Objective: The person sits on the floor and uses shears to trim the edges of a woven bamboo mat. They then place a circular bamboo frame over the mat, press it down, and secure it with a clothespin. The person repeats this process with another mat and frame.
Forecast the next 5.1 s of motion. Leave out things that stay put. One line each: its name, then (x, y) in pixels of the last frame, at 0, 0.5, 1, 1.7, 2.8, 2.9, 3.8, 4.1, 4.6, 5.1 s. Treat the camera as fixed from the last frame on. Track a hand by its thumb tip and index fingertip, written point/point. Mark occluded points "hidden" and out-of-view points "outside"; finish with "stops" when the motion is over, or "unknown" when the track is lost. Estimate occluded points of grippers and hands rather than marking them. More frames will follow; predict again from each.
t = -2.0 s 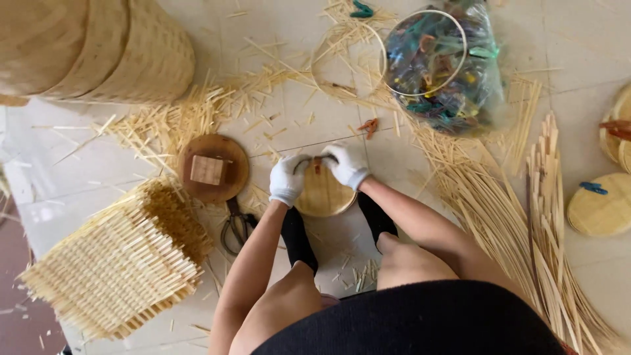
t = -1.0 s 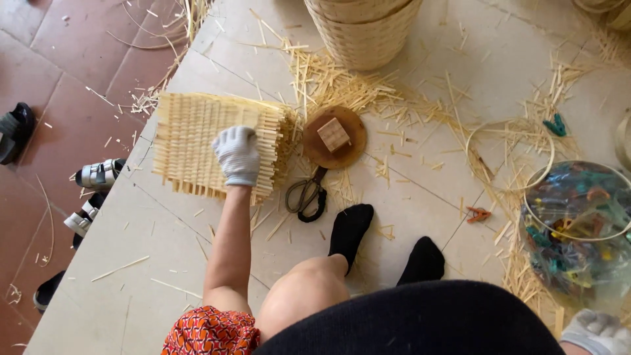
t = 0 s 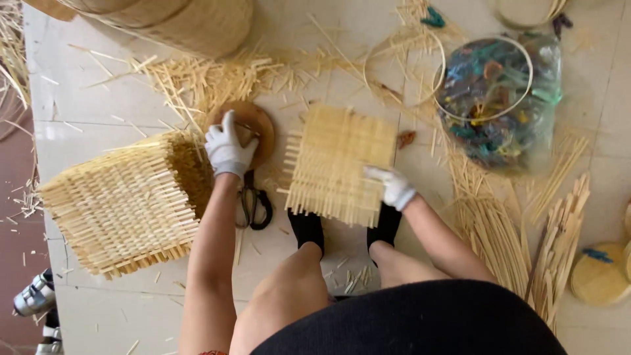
square woven bamboo mat: (340, 165) (335, 162) (332, 159) (332, 157) (339, 149) (339, 146) (338, 145) (337, 145) (338, 151) (339, 156)
round wooden mold with block handle: (243, 134) (332, 161) (333, 157) (334, 156) hidden hidden hidden hidden hidden hidden
left hand: (256, 144)/(230, 111) (341, 173)/(343, 142) (343, 170)/(344, 136) (343, 170)/(345, 135) (326, 168)/(335, 148) (326, 168)/(336, 147) (318, 196)/(338, 151) (315, 191)/(340, 158) (313, 198)/(342, 162) (324, 156)/(317, 111)
right hand: (371, 170)/(363, 164) (369, 162)/(367, 161) (367, 162)/(364, 161) (371, 157)/(370, 152) (372, 166)/(349, 166) (377, 169)/(351, 162) (358, 192)/(354, 150) (359, 191)/(354, 150) (356, 184)/(353, 154) (359, 172)/(356, 104)

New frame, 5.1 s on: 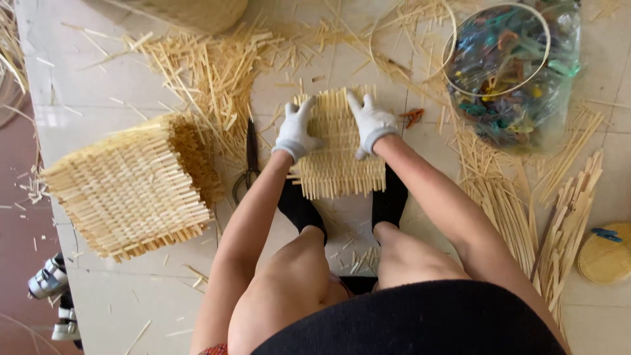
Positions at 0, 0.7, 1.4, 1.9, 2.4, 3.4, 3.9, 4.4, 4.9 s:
square woven bamboo mat: (337, 144) (334, 134) (333, 121) (331, 131) (334, 131) (333, 138) stops
thin bamboo hoop: (413, 40) (413, 40) (413, 40) (413, 40) (413, 40) (413, 40) (419, 31) (356, 111) (340, 145)
left hand: (323, 145)/(313, 97) (312, 137)/(329, 125) (344, 170)/(342, 135) (343, 171)/(342, 138) (341, 176)/(340, 140) (309, 144)/(296, 135) (319, 154)/(324, 139) (308, 129)/(292, 101) (298, 141)/(295, 136)
right hand: (359, 159)/(354, 89) (360, 154)/(354, 102) (351, 149)/(349, 134) (312, 117)/(315, 95) (348, 140)/(365, 125) (357, 144)/(379, 135) (401, 84)/(403, 77) (373, 152)/(364, 146) (374, 139)/(375, 125)

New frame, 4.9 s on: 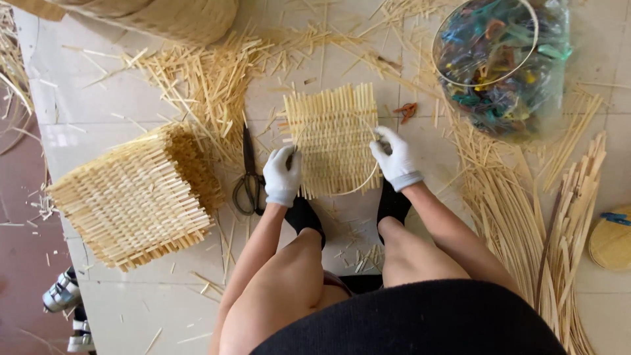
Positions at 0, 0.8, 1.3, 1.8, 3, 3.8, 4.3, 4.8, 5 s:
square woven bamboo mat: (333, 140) (333, 140) (333, 140) (333, 140) (336, 173) (331, 163) stops
thin bamboo hoop: (336, 155) (334, 145) (334, 150) (335, 162) (326, 165) stops
left hand: (296, 153)/(293, 147) (297, 146)/(294, 137) (298, 147)/(293, 126) (301, 157)/(301, 140) (316, 153)/(317, 140) (316, 135)/(317, 123) (315, 124)/(318, 124) (306, 143)/(308, 135) (309, 137)/(311, 138)
right hand: (371, 146)/(372, 132) (366, 135)/(367, 123) (369, 138)/(370, 118) (372, 153)/(374, 136) (351, 146)/(350, 135) (334, 120)/(341, 123) (334, 116)/(342, 127) (311, 126)/(319, 126) (311, 124)/(320, 128)

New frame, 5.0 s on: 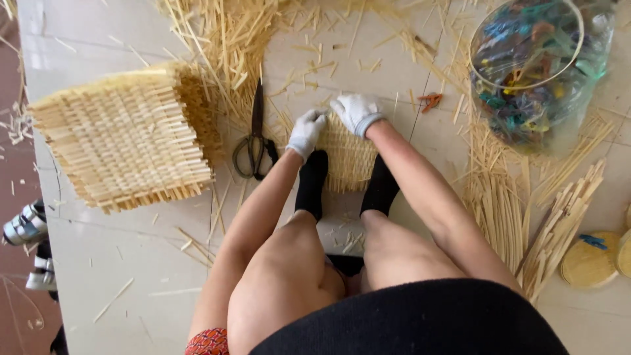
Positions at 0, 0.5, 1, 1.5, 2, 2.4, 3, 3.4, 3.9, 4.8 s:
square woven bamboo mat: (348, 150) (358, 156) (360, 149) (355, 174) (346, 175) (344, 171) (346, 177) (352, 182) (360, 177) (434, 167)
thin bamboo hoop: (348, 146) (357, 155) (363, 147) (354, 172) (347, 171) (346, 168) (348, 173) (353, 177) (359, 173) (414, 159)
left hand: (324, 116)/(325, 117) (352, 187)/(353, 198) (330, 134)/(329, 138) (341, 135)/(344, 111) (346, 129)/(350, 124) (345, 126)/(349, 122) (328, 145)/(327, 138) (329, 153)/(328, 144) (326, 159)/(325, 145) (374, 151)/(377, 135)
right hand: (331, 103)/(339, 109) (304, 145)/(320, 146) (382, 102)/(389, 107) (363, 135)/(362, 129) (357, 136)/(362, 122) (355, 117)/(359, 126) (336, 132)/(344, 131) (354, 130)/(356, 115) (396, 151)/(397, 149) (416, 141)/(418, 126)

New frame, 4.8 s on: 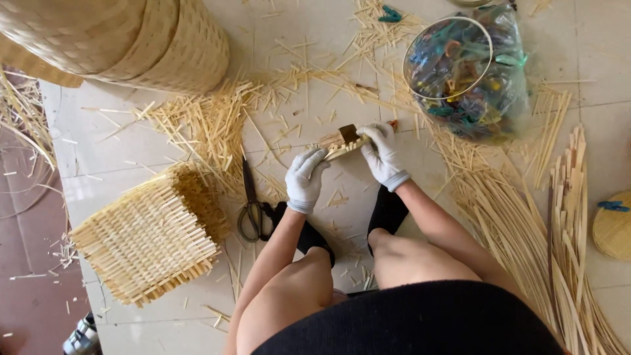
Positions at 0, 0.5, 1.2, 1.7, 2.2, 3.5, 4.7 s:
square woven bamboo mat: (343, 150) (343, 170) (301, 162) (307, 158) (310, 153) (340, 161) (342, 161)
round wooden mold with block handle: (341, 139) (340, 154) (326, 154) (334, 149) (337, 144) (326, 153) (327, 156)
thin bamboo hoop: (344, 153) (343, 173) hidden hidden hidden (344, 163) (348, 163)
large black shears: (252, 204) (252, 204) (252, 204) (252, 204) (252, 204) (312, 200) (326, 200)
left hand: (328, 161)/(323, 148) (317, 172)/(323, 168) (300, 204)/(290, 191) (300, 199)/(290, 187) (302, 205)/(295, 193) (315, 211)/(307, 194) (330, 212)/(321, 204)
right hand: (364, 144)/(360, 132) (367, 166)/(362, 164) (317, 175)/(310, 139) (326, 168)/(324, 128) (329, 165)/(333, 121) (353, 162)/(332, 151) (354, 170)/(332, 140)

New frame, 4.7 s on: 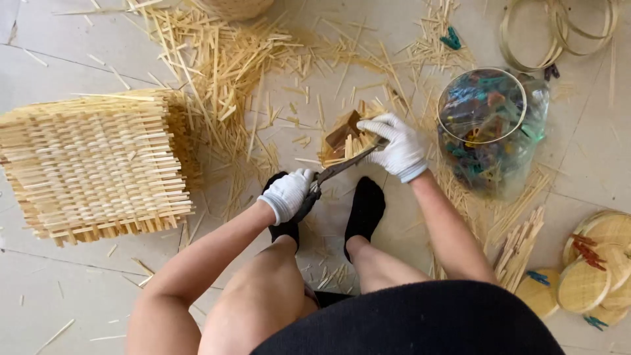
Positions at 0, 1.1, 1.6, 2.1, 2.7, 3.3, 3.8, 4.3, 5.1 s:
square woven bamboo mat: (357, 147) (358, 144) (360, 149) (364, 148) (368, 135) (366, 143) (365, 142) (366, 146) (376, 142)
round wooden mold with block handle: (344, 136) (345, 139) (345, 141) (356, 134) (348, 137) (347, 142) (352, 134) (350, 140) (358, 133)
thin bamboo hoop: (362, 152) (363, 151) (365, 155) (370, 151) (371, 144) (371, 150) (371, 148) (372, 150) (382, 147)
left hand: (316, 191)/(307, 179) (317, 196)/(310, 190) (316, 198)/(310, 189) (322, 198)/(316, 185) (311, 198)/(305, 194) (318, 198)/(317, 182) (315, 199)/(308, 191) (314, 201)/(313, 188) (317, 195)/(313, 176)
right hand: (362, 160)/(360, 122) (362, 152)/(372, 112) (361, 164)/(368, 126) (371, 159)/(369, 123) (365, 159)/(375, 107) (367, 159)/(374, 121) (369, 159)/(372, 120) (366, 163)/(375, 116) (376, 152)/(401, 108)

